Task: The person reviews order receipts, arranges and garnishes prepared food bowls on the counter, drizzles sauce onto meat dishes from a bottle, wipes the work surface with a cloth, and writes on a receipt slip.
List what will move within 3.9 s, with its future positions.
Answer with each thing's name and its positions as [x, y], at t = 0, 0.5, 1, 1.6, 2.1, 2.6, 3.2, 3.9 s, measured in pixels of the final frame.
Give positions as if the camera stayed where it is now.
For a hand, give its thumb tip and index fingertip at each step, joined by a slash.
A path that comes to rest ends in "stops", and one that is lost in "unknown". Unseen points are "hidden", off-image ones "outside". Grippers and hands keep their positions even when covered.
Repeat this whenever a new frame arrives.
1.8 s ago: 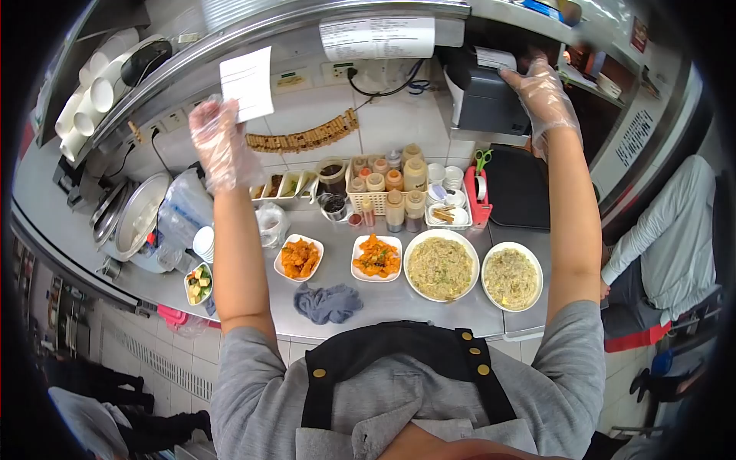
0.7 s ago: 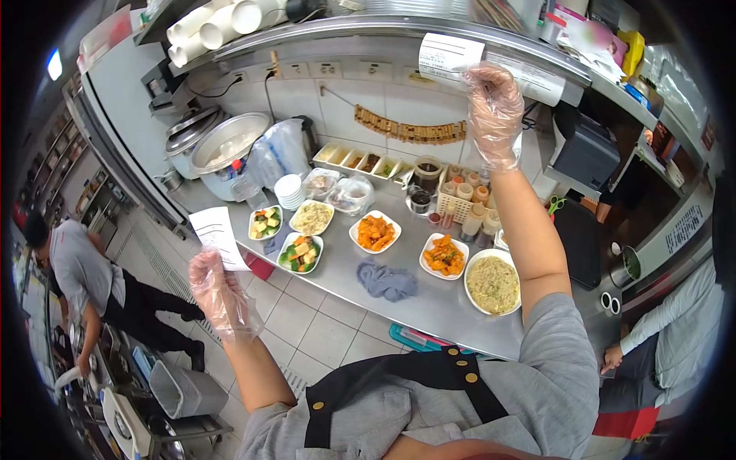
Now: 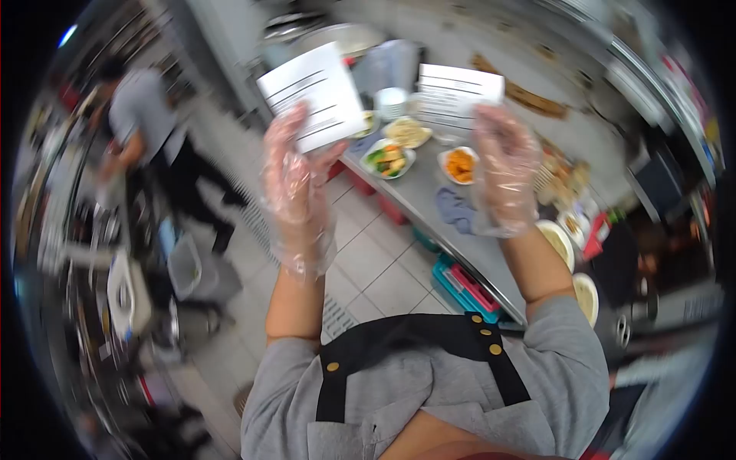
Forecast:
white order slip: [312, 97] [224, 409] hidden hidden hidden hidden hidden hidden
white order slip: [459, 98] [336, 248] [292, 245] [204, 426] [207, 443] [161, 351] [130, 256] [98, 211]
left hand: [299, 160]/[296, 107] outside/[216, 407] unknown
right hand: [476, 128]/[473, 111] [361, 267]/[338, 240] [298, 265]/[284, 244] [207, 454]/[193, 433] outside/[195, 444] [163, 363]/[143, 349] [179, 253]/[171, 242] [265, 208]/[268, 209]

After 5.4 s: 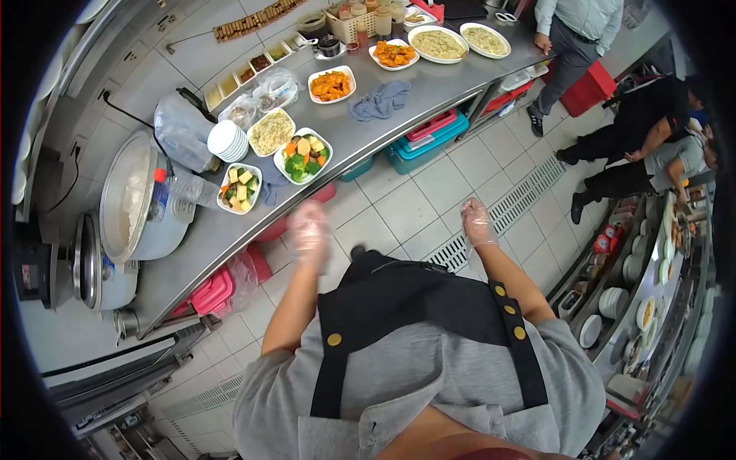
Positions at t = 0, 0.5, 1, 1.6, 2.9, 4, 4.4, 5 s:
blue-grey wiping cloth: [381, 100] [381, 100] [381, 100] [381, 100] [381, 100] [381, 100] [381, 100] [392, 76]
left hand: [318, 209]/[320, 221] [281, 72]/[279, 74] [248, 79]/[247, 80] [241, 69]/[239, 68] [249, 66]/[248, 67] [314, 22]/[311, 20] [391, 36]/[389, 39] [402, 69]/[389, 71]
right hand: [468, 206]/[465, 211] [486, 154]/[486, 155] [505, 167]/[504, 168] [508, 161]/[507, 160] [508, 158]/[509, 156] [500, 148]/[500, 147] [503, 106]/[504, 112] [519, 127]/[519, 127]

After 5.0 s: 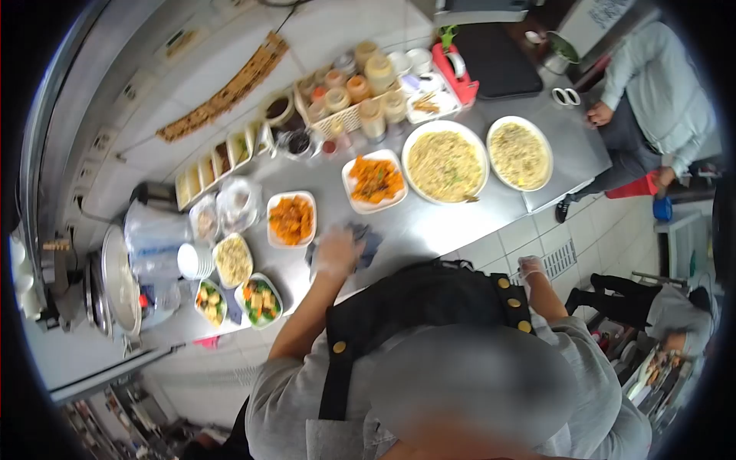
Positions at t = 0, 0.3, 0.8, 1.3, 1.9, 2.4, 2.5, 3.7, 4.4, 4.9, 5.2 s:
small squeeze bottle of amber sauce: [341, 134] [341, 134] hidden hidden hidden [340, 137] [336, 142] [312, 191] [247, 231] [295, 159] [351, 131]
left hand: [362, 244]/[349, 236] [360, 239]/[347, 236] [409, 114]/[388, 91] [419, 117]/[403, 99] [364, 122]/[341, 113] [355, 139]/[338, 134] [348, 149]/[333, 141] [321, 207]/[316, 185] [248, 239]/[246, 233] [310, 166]/[300, 153] [366, 133]/[354, 127]
right hand: [519, 269]/[520, 267] [516, 265]/[516, 269] [515, 305]/[516, 302] [510, 311]/[511, 310] [513, 303]/[515, 301] [512, 308]/[516, 306] [508, 309]/[512, 305] [511, 276]/[509, 273] [502, 253]/[504, 260] [510, 264]/[508, 268] [517, 274]/[517, 275]

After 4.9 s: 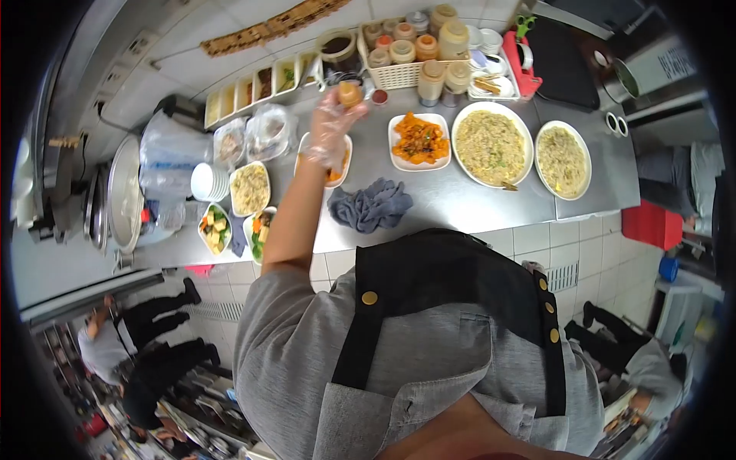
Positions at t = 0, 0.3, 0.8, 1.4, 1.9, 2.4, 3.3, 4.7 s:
small squeeze bottle of amber sauce: [348, 95] [408, 86] stops
square white bowl of orange glazed meat: [330, 164] [330, 164] [330, 164] [330, 164] [330, 164] [330, 164] [330, 164] [377, 156]
square white bowl of orange meat with dark garnish: [419, 141] [419, 141] [419, 141] [419, 141] [419, 141] [419, 141] [419, 141] [482, 133]
large round bowl of fried rice: [492, 145] [492, 145] [492, 145] [492, 145] [492, 145] [495, 145] [551, 149] [568, 149]
medium round bowl of fried rice: [563, 160] [563, 160] [563, 160] [563, 160] [563, 160] [566, 162] [610, 157] [619, 146]
left hand: [366, 106]/[357, 91] [425, 91]/[414, 82] [441, 175]/[439, 164] [410, 179]/[415, 177] [384, 222]/[381, 208] [475, 174]/[471, 177] [540, 173]/[530, 164] [351, 168]/[350, 161]
right hand: [523, 263]/[520, 267] [528, 275]/[528, 276] [490, 212]/[491, 210] [480, 211]/[481, 210] [441, 168]/[438, 176] [565, 201]/[557, 200] [617, 180]/[615, 175] [510, 148]/[504, 137]

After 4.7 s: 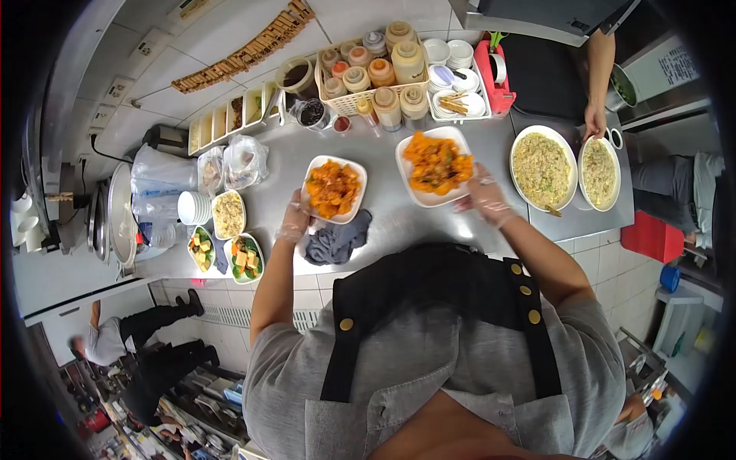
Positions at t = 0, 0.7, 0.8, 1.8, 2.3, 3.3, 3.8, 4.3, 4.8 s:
square white bowl of orange glazed meat: [333, 189] [511, 154] [520, 134] [536, 96] stops
square white bowl of orange meat with dark garnish: [436, 164] [599, 166] [604, 152] [580, 104] stops
larger white bowl of broccoli and tofu: [244, 258] [244, 258] [244, 258] [244, 258] [244, 258] [303, 206] [378, 166] stops
left hand: [310, 200]/[311, 193] [484, 154]/[479, 150] [493, 143]/[489, 136] [502, 167]/[494, 175] [264, 272]/[267, 270] [278, 221]/[280, 206] [351, 167]/[359, 154] [341, 177]/[339, 163] [365, 241]/[353, 223]
right hand: [468, 179]/[465, 164] [619, 182]/[610, 176] [621, 165]/[614, 162] [620, 88]/[622, 98] [296, 215]/[295, 203] [327, 171]/[334, 165] [556, 121]/[566, 109] [586, 64]/[606, 46] [586, 49]/[609, 35]

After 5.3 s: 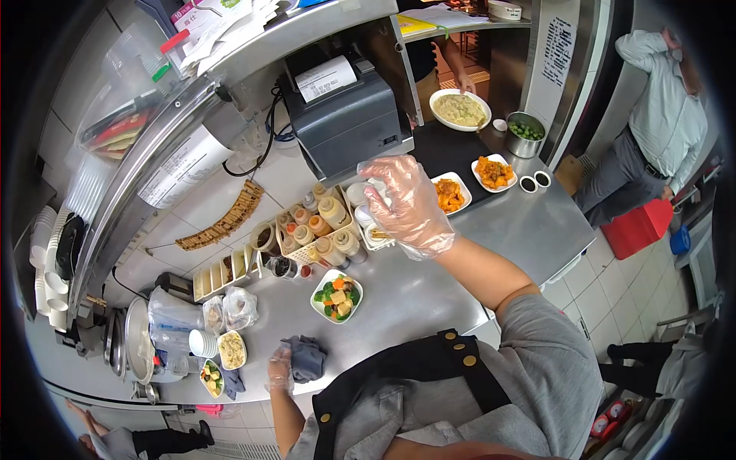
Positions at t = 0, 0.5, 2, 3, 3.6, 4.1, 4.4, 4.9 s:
printed order receipt: [325, 78] [325, 78] [225, 217] [131, 229] [135, 218] [135, 218] [135, 218] hidden
blue-grey wiping cloth: [302, 358] [293, 356] [305, 354] [302, 356] [282, 367] [286, 363] [283, 366] [293, 366]
left hand: [286, 348]/[284, 346] [271, 356]/[274, 353] [283, 359]/[287, 358] [272, 367]/[277, 365] [257, 360]/[260, 359] [264, 383]/[263, 378] [282, 376]/[251, 341] [274, 365]/[284, 363]
right hand: [373, 189]/[369, 173] [394, 189]/[392, 173] [263, 250]/[253, 253] [131, 250]/[122, 241] [267, 376]/[269, 358] [261, 353]/[268, 341] [267, 366]/[273, 351] [283, 349]/[283, 341]

